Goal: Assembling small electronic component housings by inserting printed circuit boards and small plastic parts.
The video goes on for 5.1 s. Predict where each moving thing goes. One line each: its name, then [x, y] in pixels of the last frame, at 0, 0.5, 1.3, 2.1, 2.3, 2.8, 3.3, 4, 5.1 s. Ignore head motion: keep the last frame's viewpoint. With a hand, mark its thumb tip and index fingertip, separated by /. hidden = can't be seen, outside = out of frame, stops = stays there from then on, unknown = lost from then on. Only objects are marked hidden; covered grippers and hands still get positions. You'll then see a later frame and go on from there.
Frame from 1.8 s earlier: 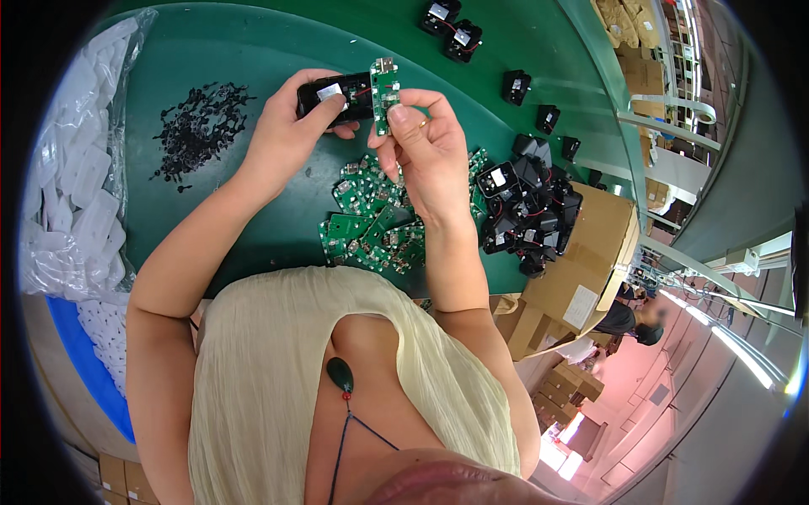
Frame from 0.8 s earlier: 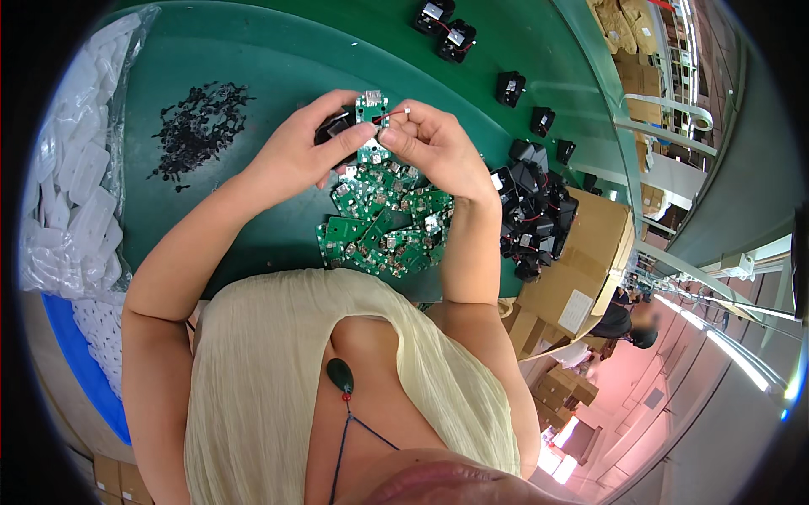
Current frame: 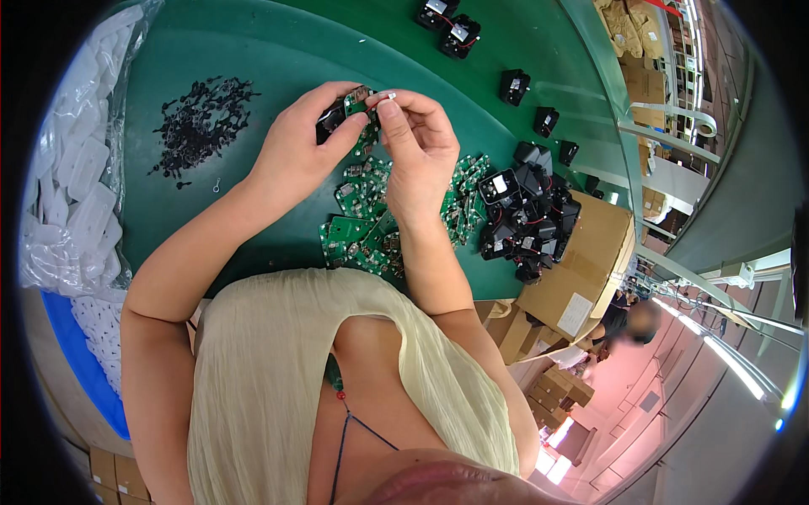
black plastic housing with battery and wire: [336, 119] [330, 124] [327, 111] [331, 113] [331, 112] [334, 116] [334, 118] [350, 115] [341, 96]
green printed circuit board: [362, 116] [366, 121] [356, 117] [358, 101] [357, 101] [357, 101] [359, 104] [391, 121] [364, 97]
left hand: [362, 121]/[359, 93] [362, 108]/[374, 89] [343, 103]/[358, 82] [346, 124]/[360, 70] [345, 123]/[360, 67] [344, 125]/[360, 68] [346, 129]/[362, 72] [346, 87]/[372, 102] [333, 81]/[353, 62]
right hand: [385, 105]/[389, 97] [387, 107]/[392, 97] [379, 127]/[377, 122] [384, 116]/[382, 112] [381, 117]/[382, 112] [373, 121]/[377, 113] [366, 132]/[376, 115] [381, 166]/[413, 61] [366, 104]/[378, 96]

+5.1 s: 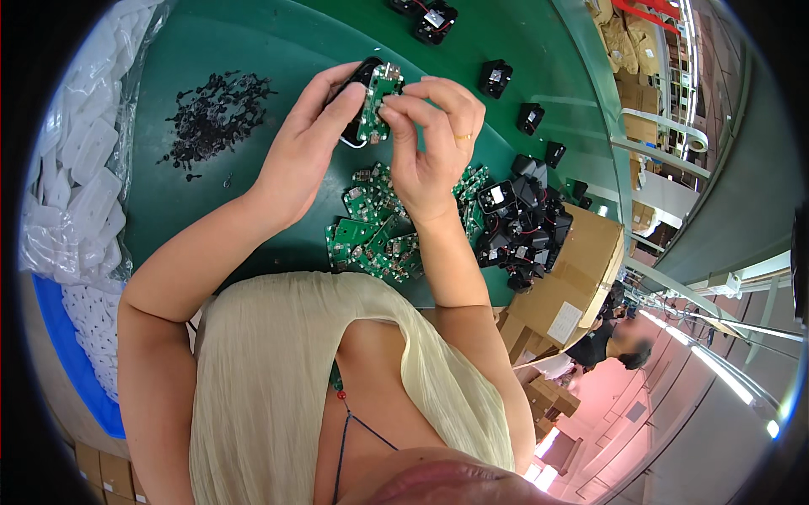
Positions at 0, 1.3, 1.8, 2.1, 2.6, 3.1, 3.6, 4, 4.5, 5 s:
black plastic housing with battery and wire: [356, 101] [363, 99] [353, 94] outside outside outside hidden hidden hidden hidden
green printed circuit board: [379, 104] [363, 97] [353, 91] outside outside outside hidden hidden hidden hidden
black plastic housing with battery and wire: [435, 21] [435, 21] [435, 21] [435, 21] [435, 21] outside [386, 58] [356, 109] stops
green printed circuit board: hidden hidden hidden hidden hidden hidden hidden hidden [435, 143] [419, 159]
black plastic housing with battery and wire: [494, 78] [494, 78] [494, 78] [494, 78] [474, 51] [463, 37] [481, 60] stops
left hand: [355, 85]/[371, 68] [359, 94]/[362, 60] [353, 89]/[360, 57] outside outside outside [366, 38]/[368, 31] [351, 96]/[353, 84] [359, 105]/[359, 89] [360, 101]/[355, 93]
right hand: [382, 110]/[396, 103] [378, 111]/[411, 69] [353, 111]/[379, 54] [460, 55]/[497, 41] [486, 55]/[516, 45] [457, 41]/[469, 29] [419, 187]/[432, 159] [395, 188]/[402, 157] [420, 149]/[437, 120] [433, 137]/[439, 139]

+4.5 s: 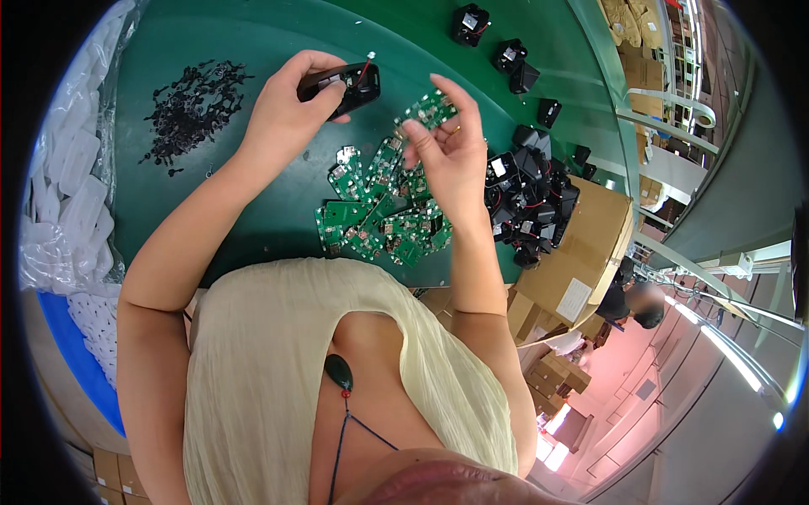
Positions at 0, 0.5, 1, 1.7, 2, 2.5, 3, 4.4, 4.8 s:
black plastic housing with battery and wire: [340, 90] [338, 90] [346, 90] [340, 97] [341, 95] [355, 114] [346, 111] [321, 96] [325, 100]
green printed circuit board: [427, 115] [413, 134] [408, 93] [380, 91] [383, 97] [376, 118] [373, 108] [353, 87] [350, 86]
left hand: [342, 80]/[342, 64] [342, 77]/[338, 69] [342, 88]/[333, 65] [347, 95]/[340, 68] [347, 93]/[340, 68] [373, 108]/[379, 89] [381, 106]/[373, 91] [332, 95]/[355, 43] [339, 102]/[354, 51]
right hand: [411, 122]/[428, 90] [427, 110]/[434, 111] [422, 104]/[414, 112] [397, 96]/[393, 109] [399, 102]/[398, 111] [386, 124]/[399, 128] [385, 93]/[392, 82] [382, 96]/[385, 84] [382, 107]/[370, 92]

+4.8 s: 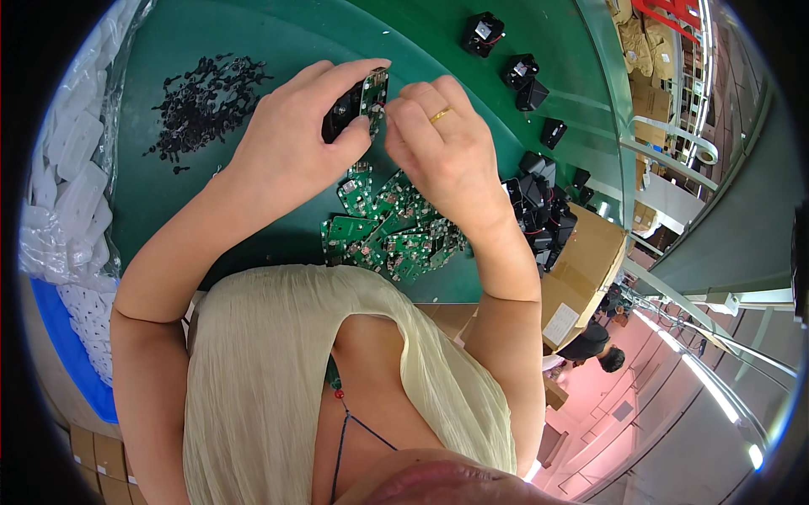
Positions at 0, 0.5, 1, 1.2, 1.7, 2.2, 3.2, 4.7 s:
black plastic housing with battery and wire: [344, 111] [344, 109] [342, 112] [345, 100] [372, 133] [344, 91] [402, 188] [743, 276]
green printed circuit board: [373, 102] [372, 101] [368, 105] [380, 102] [376, 148] [360, 137] [411, 185] [743, 273]
left hand: [360, 118]/[382, 66] [349, 120]/[379, 65] [350, 121]/[374, 73] [371, 114]/[383, 73] [384, 104]/[398, 106] [360, 95]/[378, 63] [393, 173]/[424, 118] unknown
right hand: [401, 126]/[394, 112] [398, 134]/[398, 118] [387, 139]/[388, 127] [394, 134]/[409, 83] [354, 196]/[395, 98] [359, 147]/[383, 131] [389, 198]/[429, 135] [720, 450]/[750, 439]

